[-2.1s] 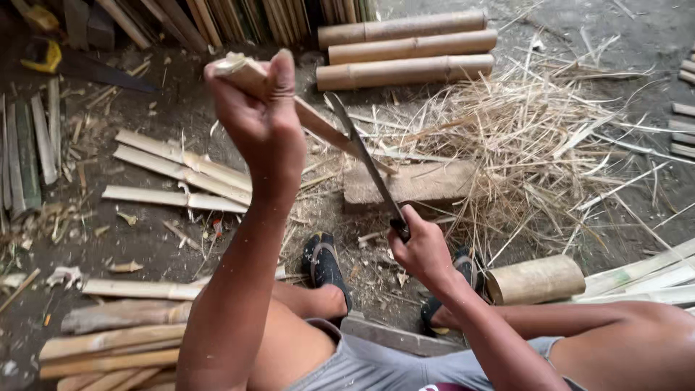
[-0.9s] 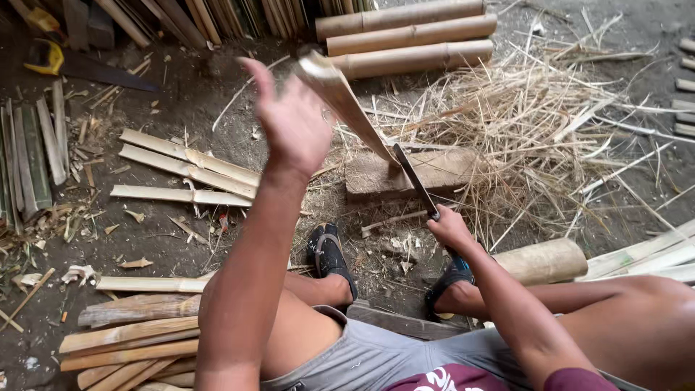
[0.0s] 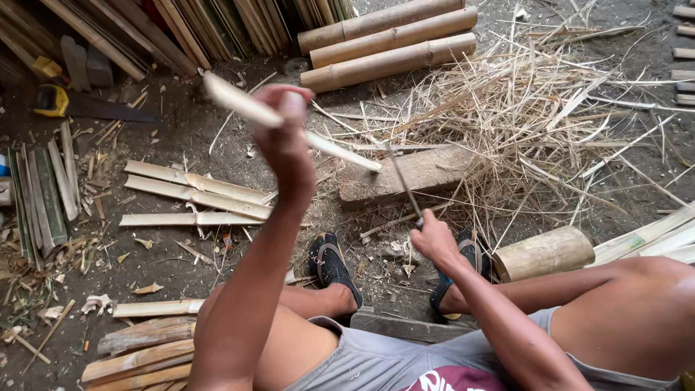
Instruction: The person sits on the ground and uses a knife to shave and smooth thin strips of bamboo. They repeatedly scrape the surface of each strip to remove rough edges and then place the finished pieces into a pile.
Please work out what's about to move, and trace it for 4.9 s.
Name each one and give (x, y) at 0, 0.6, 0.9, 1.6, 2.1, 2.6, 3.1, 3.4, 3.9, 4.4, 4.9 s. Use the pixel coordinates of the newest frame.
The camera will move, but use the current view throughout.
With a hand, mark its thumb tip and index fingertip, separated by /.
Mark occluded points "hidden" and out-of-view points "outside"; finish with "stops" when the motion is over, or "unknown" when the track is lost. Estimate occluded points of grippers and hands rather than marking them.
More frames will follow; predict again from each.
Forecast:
long knife with dark handle: (406, 188) (316, 195) (360, 180) (334, 198) (345, 203) (394, 196) (358, 174) (317, 183) (384, 184) (302, 173) (359, 189)
narrow bamboo strip: (299, 133) (264, 162) (257, 169) (226, 157) (246, 154) (253, 159) (261, 167) (256, 158) (248, 155) (262, 166) (265, 175)
left hand: (295, 106)/(300, 101) (174, 126)/(200, 138) (143, 125)/(174, 141) (96, 109)/(151, 145) (140, 107)/(181, 137) (143, 101)/(186, 128) (124, 129)/(175, 157) (123, 120)/(167, 148) (97, 120)/(177, 135) (135, 160)/(209, 165) (160, 131)/(210, 178)
right hand: (419, 232)/(423, 222) (362, 229)/(366, 224) (381, 216)/(384, 203) (369, 226)/(371, 217) (378, 227)/(381, 221) (406, 227)/(415, 215) (368, 221)/(375, 210) (363, 229)/(369, 218) (396, 227)/(405, 218) (355, 239)/(360, 226) (390, 246)/(393, 234)

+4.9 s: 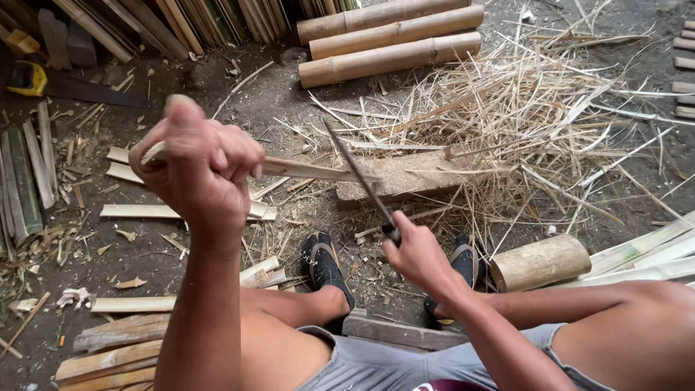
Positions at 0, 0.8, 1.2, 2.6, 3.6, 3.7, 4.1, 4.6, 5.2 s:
long knife with dark handle: (363, 181) (398, 176) (318, 143) (366, 163) (290, 170) (265, 182) (191, 275) (219, 220) (250, 167)
narrow bamboo strip: (274, 167) (258, 144) (282, 128) (238, 124) (173, 163) (143, 192) (140, 333) (150, 302) (150, 302)
wide bamboo strip: (128, 174) (128, 174) (128, 174) (128, 174) (128, 174) (128, 174) (128, 174) (128, 174) (55, 198)
left hand: (162, 115)/(214, 168) (135, 87)/(176, 125) (218, 119)/(216, 119) (128, 74)/(149, 100) (159, 137)/(174, 151) (163, 182)/(167, 190) (193, 313)/(171, 338) (222, 238)/(212, 231) (238, 198)/(236, 200)
right hand: (392, 241)/(396, 229) (411, 219)/(417, 209) (375, 231)/(383, 224) (395, 224)/(398, 214) (329, 223)/(335, 214) (308, 229)/(313, 220) (239, 282)/(243, 272) (251, 242)/(260, 236) (276, 212)/(285, 210)

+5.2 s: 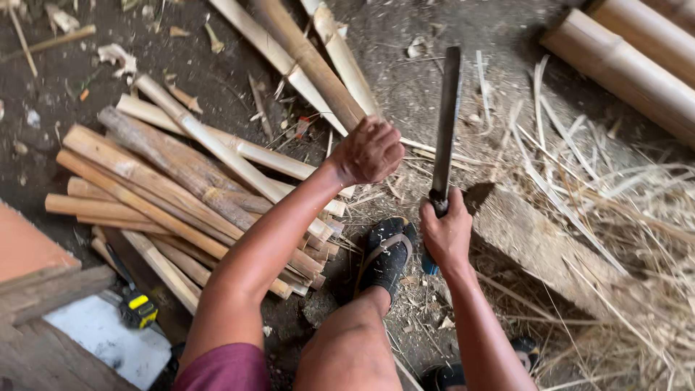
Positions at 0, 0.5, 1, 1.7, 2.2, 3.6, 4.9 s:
long knife with dark handle: (446, 130) (606, 241) outside (597, 293) (658, 321) (609, 299) (551, 261)
wide bamboo strip: (315, 67) (562, 372) hidden hidden hidden hidden outside
right hand: (426, 202)/(435, 206) (534, 312)/(539, 307) outside (553, 370)/(565, 368) outside (561, 376)/(577, 369) (515, 305)/(528, 302)

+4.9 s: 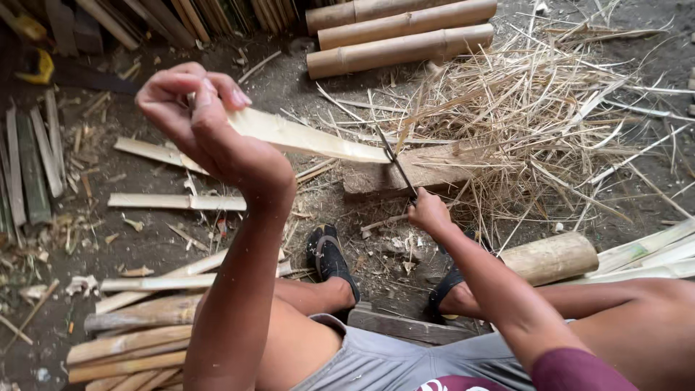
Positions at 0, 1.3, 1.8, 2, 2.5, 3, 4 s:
long knife with dark handle: (396, 163) (349, 159) (365, 199) (360, 165) (346, 153) (359, 162) (355, 157)
wide bamboo strip: (293, 135) (336, 187) (340, 189) (337, 192) (306, 164) (274, 142) (302, 160)
left hand: (199, 91)/(196, 85) (306, 190)/(281, 185) (308, 195)/(282, 192) (301, 188)/(274, 185) (262, 160)/(238, 153) (198, 116)/(179, 107) (215, 137)/(277, 142)
right hand: (408, 206)/(415, 197) (389, 247)/(395, 235) (380, 234)/(388, 216) (386, 229)/(394, 219) (383, 230)/(392, 224) (393, 207)/(397, 200) (392, 238)/(395, 225)

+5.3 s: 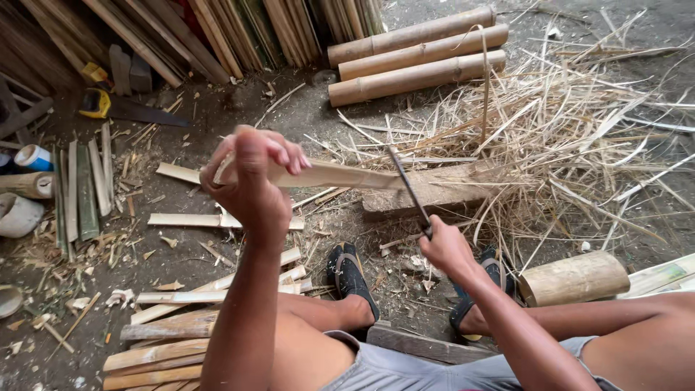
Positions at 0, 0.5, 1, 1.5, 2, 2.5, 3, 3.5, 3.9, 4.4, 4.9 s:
long knife with dark handle: (409, 191) (375, 184) (349, 179) (343, 166) (375, 177) (398, 188) (367, 185) (405, 188) (429, 206) (382, 178) (393, 190)
wide bamboo strip: (315, 175) (330, 177) (311, 169) (301, 164) (306, 177) (304, 171) (290, 162) (291, 166) (314, 154) (333, 160) (318, 162)
left hand: (245, 135)/(279, 158) (281, 147)/(296, 168) (247, 139)/(260, 151) (237, 135)/(264, 161) (231, 137)/(264, 165) (222, 119)/(264, 151) (180, 110)/(227, 131) (192, 115)/(238, 134) (268, 126)/(257, 110) (318, 147)/(285, 139) (290, 144)/(261, 137)
right hand: (427, 236)/(432, 228) (408, 259)/(413, 250) (402, 254)/(409, 250) (394, 244)/(401, 235) (411, 247)/(413, 242) (418, 233)/(418, 220) (389, 236)/(394, 228) (431, 232)/(434, 224) (442, 246)/(447, 238) (412, 247)/(421, 238) (418, 242)/(424, 220)

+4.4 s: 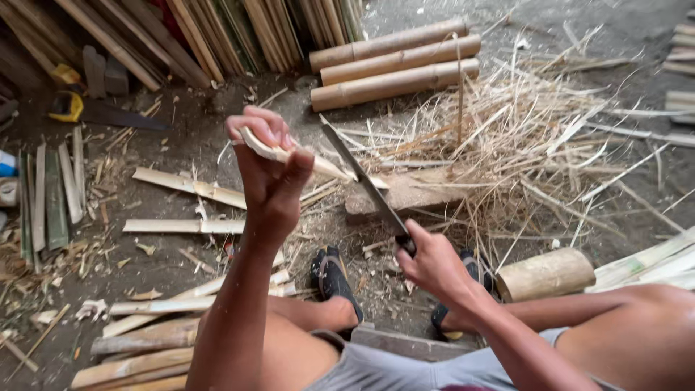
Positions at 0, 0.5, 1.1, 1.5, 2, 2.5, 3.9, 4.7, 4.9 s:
long knife with dark handle: (367, 182) (378, 196) (394, 194) (378, 179) (369, 176) (369, 174) (375, 173) (391, 192) (407, 204)
wide bamboo strip: (320, 164) (306, 166) (310, 151) (316, 163) (317, 156) (316, 148) (310, 147) (314, 151) (311, 155)
left hand: (307, 151)/(273, 144) (279, 148)/(250, 142) (286, 145)/(266, 141) (343, 158)/(299, 156) (334, 150)/(296, 148) (303, 134)/(272, 137) (285, 119)/(264, 127) (279, 105)/(267, 110) (258, 109)/(255, 117)
right hand: (397, 250)/(406, 241) (404, 245)/(409, 224) (420, 246)/(424, 238) (416, 262)/(418, 253) (401, 246)/(407, 242) (404, 240)/(411, 241) (399, 234)/(403, 225) (416, 235)/(421, 227) (419, 239)/(427, 232)

